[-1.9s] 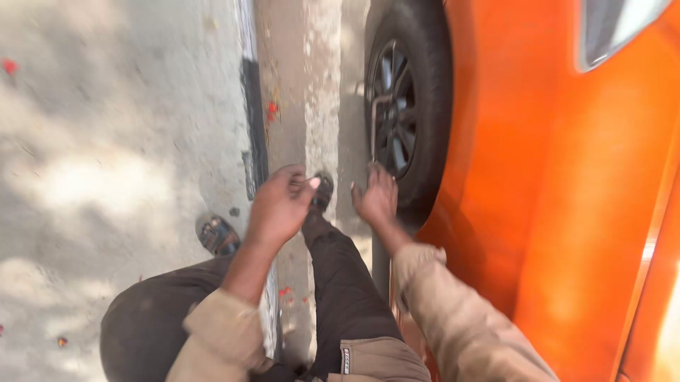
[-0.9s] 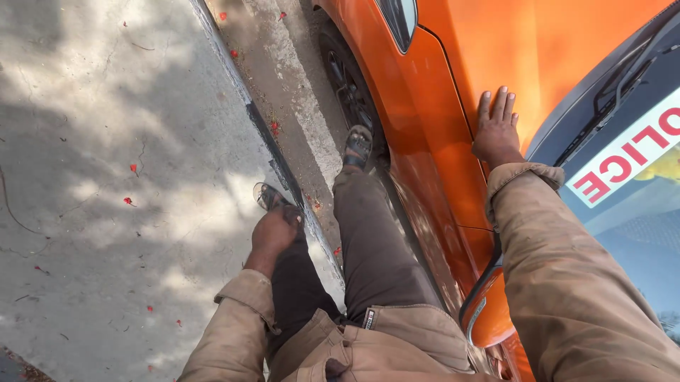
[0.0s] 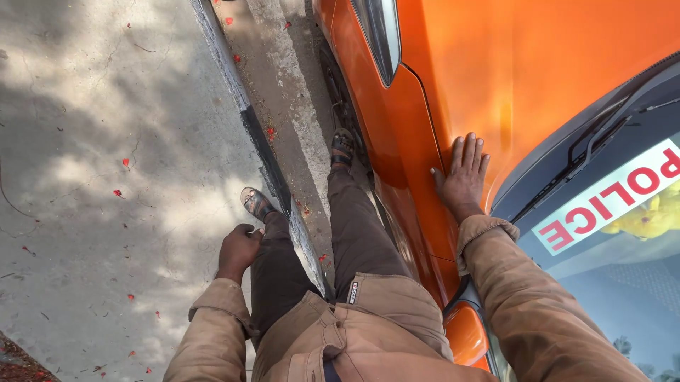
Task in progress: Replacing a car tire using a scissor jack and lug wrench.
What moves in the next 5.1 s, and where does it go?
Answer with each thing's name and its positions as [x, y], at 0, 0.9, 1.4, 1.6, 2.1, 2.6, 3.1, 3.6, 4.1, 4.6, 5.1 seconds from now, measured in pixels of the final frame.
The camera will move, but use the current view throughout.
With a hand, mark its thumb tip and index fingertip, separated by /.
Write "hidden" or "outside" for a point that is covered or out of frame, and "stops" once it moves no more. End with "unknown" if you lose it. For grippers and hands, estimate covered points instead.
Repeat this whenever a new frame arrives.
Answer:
L-shaped metal lug wrench: [336, 120] [336, 120] [335, 129] [337, 130] [330, 143] [338, 136] [340, 140] [340, 137] stops
left hand: [262, 231]/[251, 229] [270, 215]/[261, 208] [313, 229]/[307, 214] [292, 240]/[280, 230] [299, 237]/[287, 224] [302, 236]/[292, 223] [304, 234]/[292, 224] [299, 227]/[289, 214] [273, 183]/[264, 176] [276, 230]/[271, 224] [221, 242]/[211, 242]
right hand: [435, 172]/[463, 139] [381, 154]/[387, 131] [334, 152]/[345, 148] [333, 138]/[332, 144] [330, 156]/[332, 164] [338, 145]/[338, 149] [339, 151]/[339, 156] [341, 152]/[343, 156] [331, 141]/[330, 127] [421, 186]/[445, 146] [429, 166]/[456, 132]

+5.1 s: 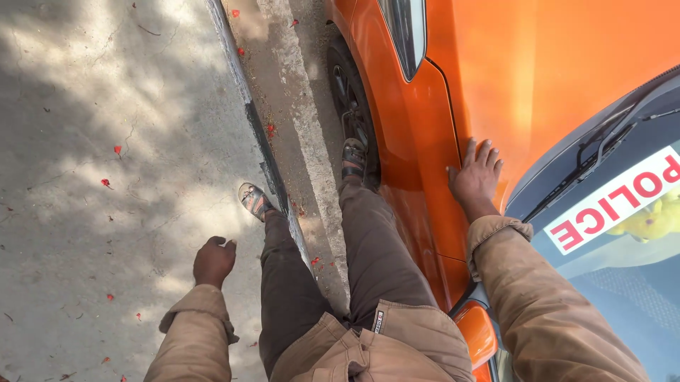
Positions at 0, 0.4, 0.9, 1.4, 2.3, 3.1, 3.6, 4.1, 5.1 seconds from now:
L-shaped metal lug wrench: [344, 129] [344, 129] [344, 129] [344, 129] [343, 145] [330, 150] [343, 141] [341, 138] [341, 134]
left hand: [234, 239]/[222, 239] [245, 258]/[232, 260] [255, 221]/[244, 220] [268, 220]/[258, 216] [300, 190]/[293, 183] [297, 234]/[285, 225] [300, 230]/[288, 221] [297, 223]/[286, 214] [222, 187]/[214, 185]
right hand: [447, 169]/[476, 137] [450, 150]/[490, 124] [450, 153]/[490, 125] [451, 152]/[492, 126] [341, 171]/[345, 165] [333, 157]/[336, 155] [337, 141]/[342, 143] [335, 138]/[342, 137] [451, 166]/[489, 119]

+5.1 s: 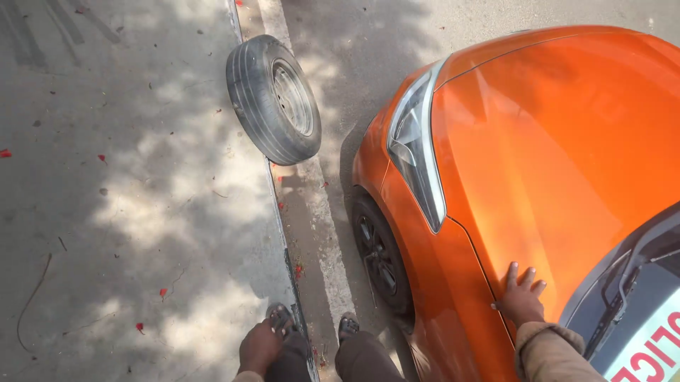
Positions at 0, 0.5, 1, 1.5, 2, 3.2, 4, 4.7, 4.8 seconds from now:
left hand: [282, 328]/[272, 326] [259, 375]/[246, 379] [296, 353]/[281, 355] [294, 359]/[278, 357] outside outside [339, 292]/[332, 283] [357, 277]/[352, 275] [352, 269]/[349, 268]
right hand: [491, 305]/[515, 263] [498, 300]/[522, 259] [498, 305]/[523, 261] [499, 306]/[523, 263] [496, 298]/[522, 261] [495, 277]/[524, 254] [435, 274]/[449, 262] [373, 314]/[376, 312] [369, 306]/[376, 303]

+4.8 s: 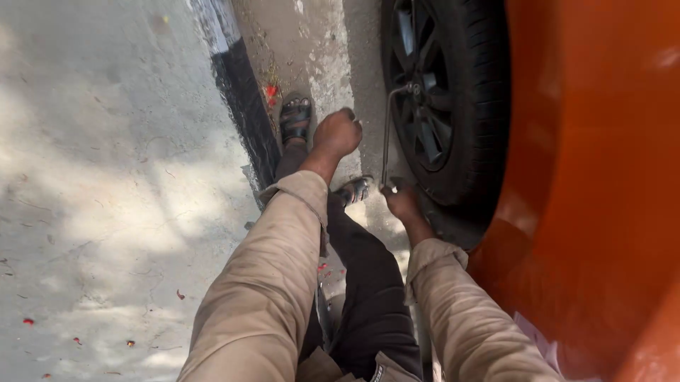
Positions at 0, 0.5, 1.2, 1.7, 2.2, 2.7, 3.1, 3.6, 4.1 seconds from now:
L-shaped metal lug wrench: [386, 133] [379, 130] [390, 121] [386, 113] [388, 105] [370, 114] [404, 136] [402, 139] [405, 133]
left hand: [358, 123]/[352, 118] [384, 89]/[391, 100] [396, 75]/[401, 83] [399, 107]/[378, 96] [389, 132]/[384, 132] [378, 110]/[360, 96] [409, 99]/[413, 92] [410, 98]/[417, 94] [421, 172]/[403, 170]
right hand: [379, 185]/[393, 178] [370, 155]/[369, 168] [382, 160]/[386, 162] [372, 148]/[374, 154] [383, 141]/[387, 137] [365, 163]/[373, 167] [392, 176]/[396, 189] [397, 183]/[408, 181] [412, 162]/[418, 165]

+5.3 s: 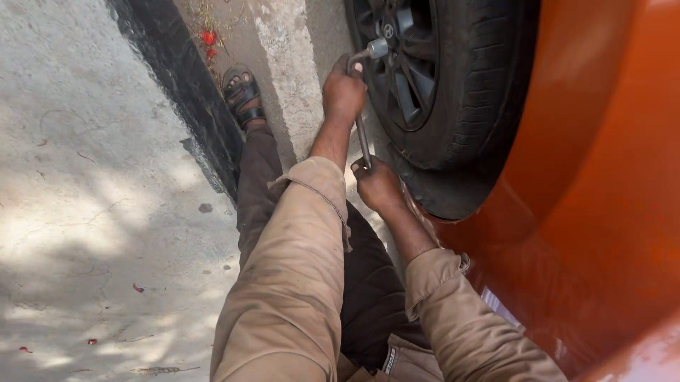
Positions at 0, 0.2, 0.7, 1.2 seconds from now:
left hand: [358, 64]/[342, 51] [365, 69]/[362, 62] [373, 70]/[374, 63] [377, 109]/[358, 99]
right hand: [353, 166]/[358, 168] [358, 167]/[360, 171] [359, 158]/[363, 156] [357, 142]/[359, 146]

